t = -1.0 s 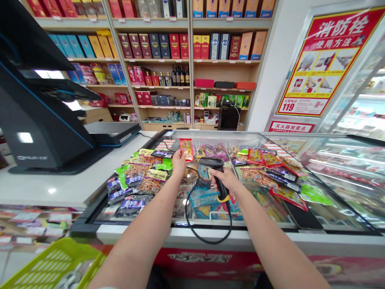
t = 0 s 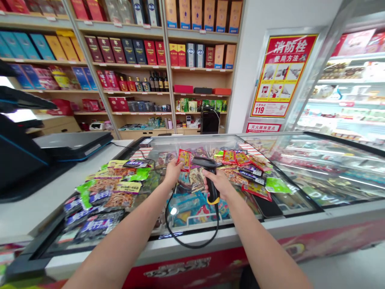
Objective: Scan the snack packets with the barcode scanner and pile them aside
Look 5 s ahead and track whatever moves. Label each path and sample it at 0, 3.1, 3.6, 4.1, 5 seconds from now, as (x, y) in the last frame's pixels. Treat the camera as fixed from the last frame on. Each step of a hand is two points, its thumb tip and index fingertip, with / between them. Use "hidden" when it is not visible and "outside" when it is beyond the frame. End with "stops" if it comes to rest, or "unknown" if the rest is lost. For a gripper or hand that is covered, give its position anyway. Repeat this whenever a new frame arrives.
black and yellow barcode scanner: (210, 171) hidden (225, 166) (207, 166) (198, 173)
small red snack packet: (185, 160) (204, 172) (204, 172) (204, 172) hidden
left hand: (185, 162)/(185, 161) (142, 166)/(126, 165) unknown

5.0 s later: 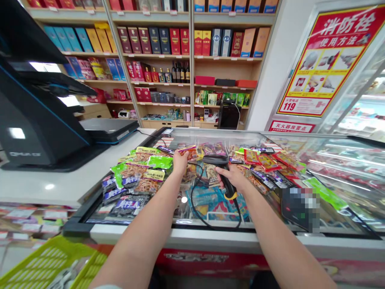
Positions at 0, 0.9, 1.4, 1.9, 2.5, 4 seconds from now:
black and yellow barcode scanner: (221, 169) (227, 167) (293, 170) (310, 172) (253, 168) (215, 171)
yellow-topped red snack packet: hidden (187, 152) (232, 149) (235, 168) stops
purple and black snack packet: (165, 150) (165, 150) (165, 150) (165, 150) (171, 153) (187, 152)
right hand: (213, 169)/(218, 174) (218, 167)/(221, 172) (283, 165)/(282, 171) (301, 165)/(296, 173) (245, 166)/(246, 173) (206, 171)/(212, 177)

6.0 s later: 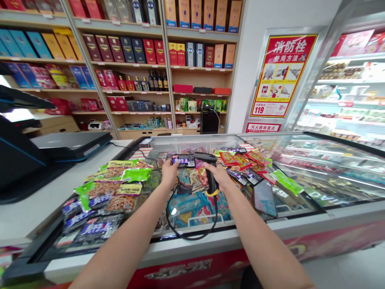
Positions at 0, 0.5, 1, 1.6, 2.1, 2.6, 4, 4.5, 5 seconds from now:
black and yellow barcode scanner: (209, 166) (262, 166) (251, 166) (192, 174) (185, 175) (185, 182) (212, 171) (248, 168) (233, 170)
purple and black snack packet: (183, 161) (242, 152) (242, 157) stops
bright green snack packet: (137, 174) (137, 174) (137, 174) (138, 173) (159, 161) (167, 165) hidden (233, 151) (233, 155)
left hand: (180, 160)/(179, 160) (233, 153)/(232, 149) (208, 154)/(205, 150) (134, 184)/(135, 174) (154, 158)/(152, 160) (159, 162)/(159, 164) unknown
right hand: (202, 163)/(205, 169) (254, 160)/(254, 163) (243, 164)/(245, 167) (183, 173)/(188, 178) (176, 176)/(181, 179) (175, 186)/(183, 190) (203, 167)/(206, 172) (242, 164)/(243, 171) (226, 167)/(226, 171)

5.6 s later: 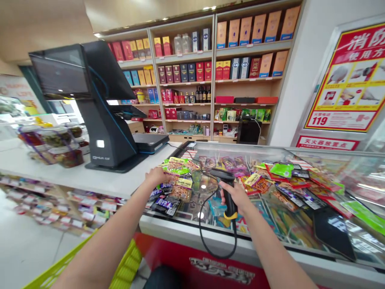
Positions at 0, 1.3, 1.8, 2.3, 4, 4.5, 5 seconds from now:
black and yellow barcode scanner: (226, 185) (221, 177) (222, 175) (278, 175) (221, 188) (224, 174) (221, 179)
yellow-topped brown snack packet: (168, 178) hidden hidden (249, 162) (290, 166) stops
yellow-topped brown snack packet: (182, 189) (182, 189) (182, 189) (182, 189) (184, 191) (189, 176) (193, 161)
right hand: (218, 182)/(222, 189) (212, 177)/(218, 184) (214, 175)/(220, 181) (269, 171)/(270, 178) (212, 187)/(217, 192) (215, 174)/(219, 181) (213, 180)/(218, 185)

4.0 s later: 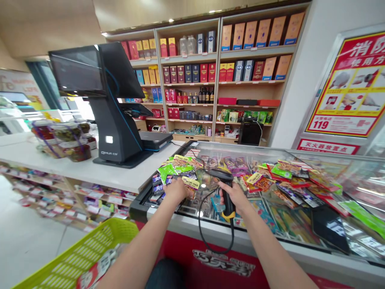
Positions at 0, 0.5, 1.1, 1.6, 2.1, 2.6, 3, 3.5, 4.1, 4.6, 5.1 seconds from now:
black and yellow barcode scanner: (225, 184) (227, 171) (225, 176) (224, 177) (241, 173) (300, 178) (292, 181) (231, 185) (214, 181) (223, 176) (222, 176)
yellow-topped brown snack packet: (188, 187) (193, 173) (198, 159) (198, 159) (213, 159) (275, 166) (282, 178) stops
purple and black snack packet: (176, 179) (176, 179) (176, 179) (176, 179) (176, 179) (176, 179) (176, 179) (176, 179) (184, 173) (195, 169) (197, 169)
right hand: (217, 183)/(220, 188) (219, 171)/(223, 178) (218, 176)/(222, 181) (217, 178)/(222, 185) (233, 171)/(236, 180) (291, 173)/(291, 182) (284, 176)/(283, 181) (223, 183)/(226, 190) (204, 181)/(208, 183) (214, 178)/(220, 179) (214, 178)/(221, 181)

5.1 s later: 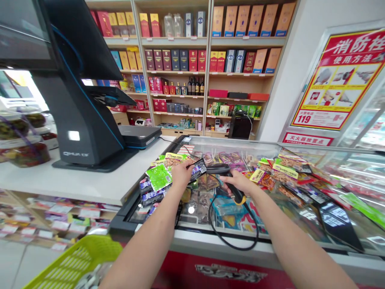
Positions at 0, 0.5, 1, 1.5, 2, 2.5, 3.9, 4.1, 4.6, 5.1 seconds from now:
black and yellow barcode scanner: (226, 177) (224, 176) (241, 173) (239, 174) (238, 176) (238, 178) (246, 175) (247, 173) (247, 175) (283, 164)
purple and black snack packet: (197, 169) (196, 167) (211, 163) (210, 162) (209, 166) (209, 167) (215, 161) (216, 161) (215, 161) (258, 161)
left hand: (193, 166)/(193, 164) (189, 167)/(191, 164) (202, 162)/(204, 159) (200, 160)/(202, 158) (199, 163)/(200, 161) (199, 164)/(201, 162) (206, 159)/(205, 159) (207, 159)/(205, 159) (206, 159)/(205, 159) (257, 156)/(256, 154)
right hand: (218, 179)/(225, 181) (215, 179)/(220, 181) (233, 176)/(239, 183) (232, 178)/(241, 187) (231, 180)/(236, 185) (230, 181)/(236, 188) (239, 176)/(243, 184) (239, 175)/(245, 185) (238, 176)/(245, 186) (274, 161)/(276, 169)

